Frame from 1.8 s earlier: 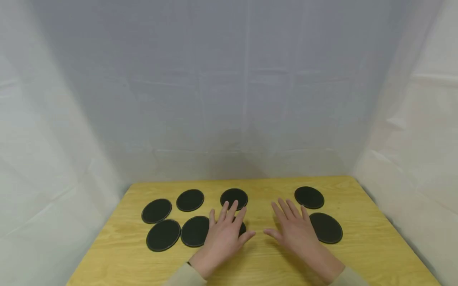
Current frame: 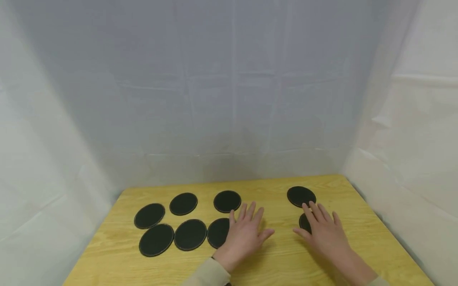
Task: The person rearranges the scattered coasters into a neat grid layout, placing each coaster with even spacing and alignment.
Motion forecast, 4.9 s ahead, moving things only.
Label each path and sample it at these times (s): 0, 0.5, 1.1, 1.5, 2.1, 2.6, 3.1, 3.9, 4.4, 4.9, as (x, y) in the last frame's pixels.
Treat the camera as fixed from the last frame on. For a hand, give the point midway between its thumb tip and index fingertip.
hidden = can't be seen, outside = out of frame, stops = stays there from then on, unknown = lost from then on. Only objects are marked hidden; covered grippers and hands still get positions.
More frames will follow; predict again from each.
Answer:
round black coaster: (316, 226) (316, 226) (316, 226) (316, 226) (316, 226) (316, 226) (316, 226) (315, 227) (311, 226) (295, 223)
left hand: (260, 215) (265, 216) (273, 215) (279, 215) (289, 217) (295, 221) (296, 222) (295, 224) (290, 222) (276, 222)
right hand: (290, 214) (298, 213) (306, 213) (311, 213) (317, 212) (317, 218) (318, 220) (320, 220) (314, 216) (298, 215)

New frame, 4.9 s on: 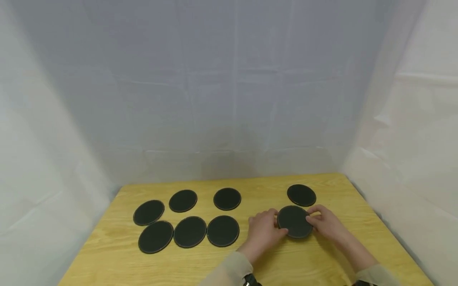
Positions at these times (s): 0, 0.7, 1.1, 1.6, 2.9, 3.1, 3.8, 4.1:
left hand: (276, 220) (270, 224) (270, 223) (270, 224) (270, 224) (270, 224) (270, 207) (273, 200)
right hand: (298, 213) (293, 214) (292, 215) (291, 218) (291, 218) (291, 218) (295, 203) (299, 195)

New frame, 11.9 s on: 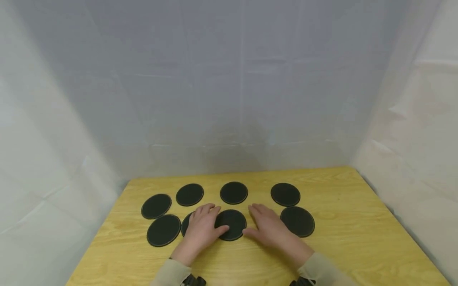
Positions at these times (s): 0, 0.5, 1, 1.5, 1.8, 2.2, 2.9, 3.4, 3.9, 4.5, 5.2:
round black coaster: (230, 225) (230, 225) (231, 225) (230, 224) (230, 224) (235, 219) (259, 215) (263, 220) stops
left hand: (219, 214) (216, 220) (216, 221) (215, 223) (215, 220) (221, 215) (242, 213) (246, 218) stops
right hand: (240, 215) (235, 222) (235, 225) (235, 225) (235, 222) (241, 211) (264, 206) (268, 212) stops

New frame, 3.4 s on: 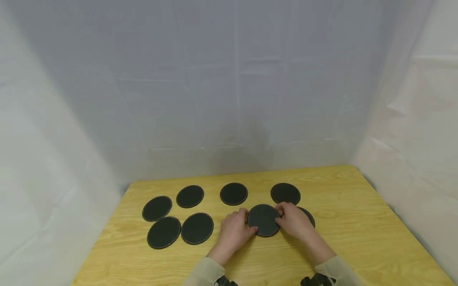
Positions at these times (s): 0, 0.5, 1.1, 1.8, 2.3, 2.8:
left hand: (246, 219) (247, 220) (246, 221) (247, 221) (244, 214) (229, 194)
right hand: (268, 212) (268, 213) (269, 214) (269, 215) (268, 209) (256, 196)

